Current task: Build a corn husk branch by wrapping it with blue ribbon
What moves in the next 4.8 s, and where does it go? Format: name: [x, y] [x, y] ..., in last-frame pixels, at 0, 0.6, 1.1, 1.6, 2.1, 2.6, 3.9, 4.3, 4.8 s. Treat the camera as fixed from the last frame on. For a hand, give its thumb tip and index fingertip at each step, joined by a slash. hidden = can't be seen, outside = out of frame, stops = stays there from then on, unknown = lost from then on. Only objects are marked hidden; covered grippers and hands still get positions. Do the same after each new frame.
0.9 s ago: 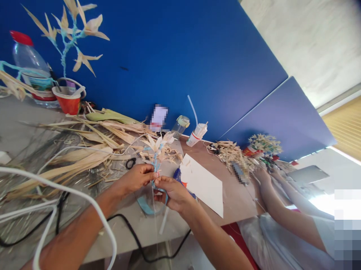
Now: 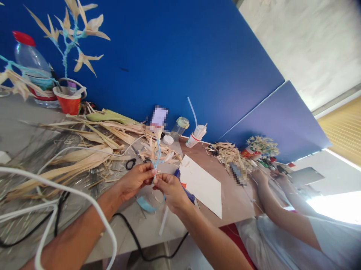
light blue ribbon strip: [145, 204] [144, 204] [146, 200] [139, 207] [146, 204] [146, 203] [149, 205] [152, 207] [151, 208]

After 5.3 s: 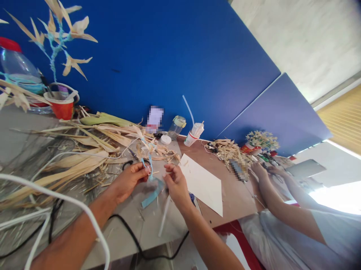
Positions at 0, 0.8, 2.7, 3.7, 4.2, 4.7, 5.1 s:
corn husk flower branch with blue-wrapped stem: [149, 160] [149, 159] [148, 156] [146, 153] [152, 158] stops
light blue ribbon strip: [152, 196] [138, 206] [142, 183] [127, 170] [129, 167] stops
right hand: [161, 176]/[162, 170] [149, 177]/[153, 180] [164, 169]/[167, 173] [151, 158]/[145, 150] [167, 158]/[167, 151] [156, 173]/[151, 161] [156, 165]/[151, 157]

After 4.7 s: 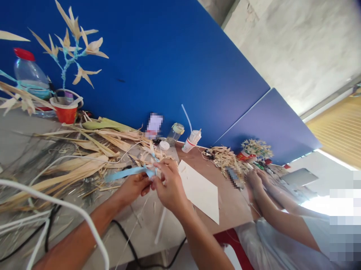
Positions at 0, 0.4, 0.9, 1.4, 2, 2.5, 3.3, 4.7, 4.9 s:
corn husk flower branch with blue-wrapped stem: [152, 162] [151, 164] [153, 166] [155, 165] [152, 167] [159, 171] [164, 177] [164, 167] [164, 166]
light blue ribbon strip: [130, 173] [132, 172] [128, 172] [145, 165] [142, 184] [155, 157] [159, 152] [149, 167] [149, 168]
left hand: [157, 176]/[152, 182] [158, 177]/[156, 179] [153, 178]/[152, 182] [161, 185]/[157, 181] [156, 184]/[154, 184] [160, 184]/[156, 183] [161, 188]/[156, 184] [153, 180]/[153, 180] [155, 181]/[153, 181]
right hand: [155, 178]/[151, 166] [155, 170]/[150, 163] [155, 176]/[151, 179] [157, 163]/[162, 166] [158, 161]/[159, 161] [164, 149]/[166, 138] [162, 144]/[157, 140] unknown

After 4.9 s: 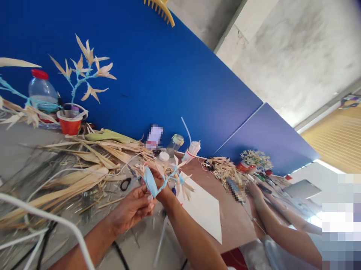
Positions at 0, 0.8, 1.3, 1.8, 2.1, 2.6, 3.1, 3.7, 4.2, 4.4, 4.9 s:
corn husk flower branch with blue-wrapped stem: [165, 180] [153, 169] [157, 173] [159, 174] [161, 172] [162, 173] [163, 174] [161, 174] [158, 177] [159, 177] [155, 177]
light blue ribbon strip: [150, 181] [150, 199] [148, 205] [156, 212] [141, 228] [145, 221] [150, 192] [147, 194] [142, 204] [141, 205] [144, 194]
left hand: [156, 196]/[153, 195] [151, 185]/[147, 180] [152, 186]/[149, 187] [154, 186]/[151, 192] [155, 186]/[152, 192] [152, 187]/[150, 189] [153, 188]/[150, 188] [151, 185]/[149, 190] [149, 189]/[149, 194] [148, 190]/[148, 196] [150, 194]/[151, 201]
right hand: [144, 176]/[143, 166] [153, 211]/[151, 220] [151, 224]/[150, 234] [158, 196]/[154, 193] [155, 180]/[154, 182] [157, 180]/[156, 182] [157, 179]/[157, 182] [155, 180]/[154, 183] [155, 181]/[150, 183] [154, 186]/[149, 183] [155, 189]/[148, 185]

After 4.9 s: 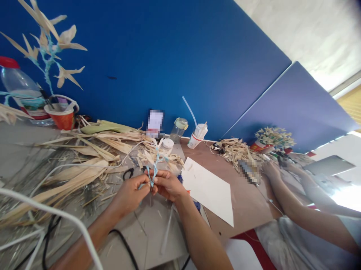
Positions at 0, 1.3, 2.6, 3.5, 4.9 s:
corn husk flower branch with blue-wrapped stem: [155, 167] [168, 165] [170, 162] [155, 159] [163, 162]
light blue ribbon strip: [143, 186] [155, 181] [149, 197] [144, 197] [150, 200]
left hand: [150, 185]/[152, 192] [154, 182]/[154, 187] [160, 183]/[156, 181] [152, 176]/[146, 180] [157, 179]/[151, 183]
right hand: [154, 180]/[148, 175] [157, 169]/[160, 177] [157, 170]/[157, 174] [144, 177]/[148, 177] [156, 168]/[160, 173]

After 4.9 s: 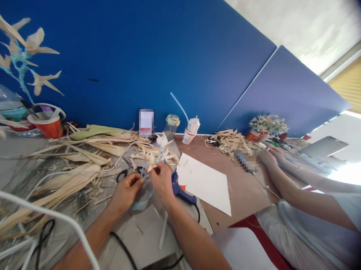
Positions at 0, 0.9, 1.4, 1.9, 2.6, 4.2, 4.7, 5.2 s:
corn husk flower branch with blue-wrapped stem: [155, 161] [148, 161] [151, 164] [153, 165] [144, 163] [141, 157] [150, 163] [146, 161]
light blue ribbon strip: [143, 200] [138, 196] [130, 195] [138, 201] [136, 206] [132, 199] stops
left hand: [149, 179]/[144, 183] [145, 177]/[140, 177] [142, 176]/[140, 175] [149, 180]/[145, 181] [149, 183]/[146, 181] [142, 179]/[137, 180] stops
right hand: [147, 168]/[152, 173] [148, 166]/[149, 167] [147, 167]/[150, 172] [150, 166]/[152, 167] [148, 173]/[147, 173] [172, 158]/[170, 161] [160, 163]/[158, 159] [185, 154]/[180, 152]

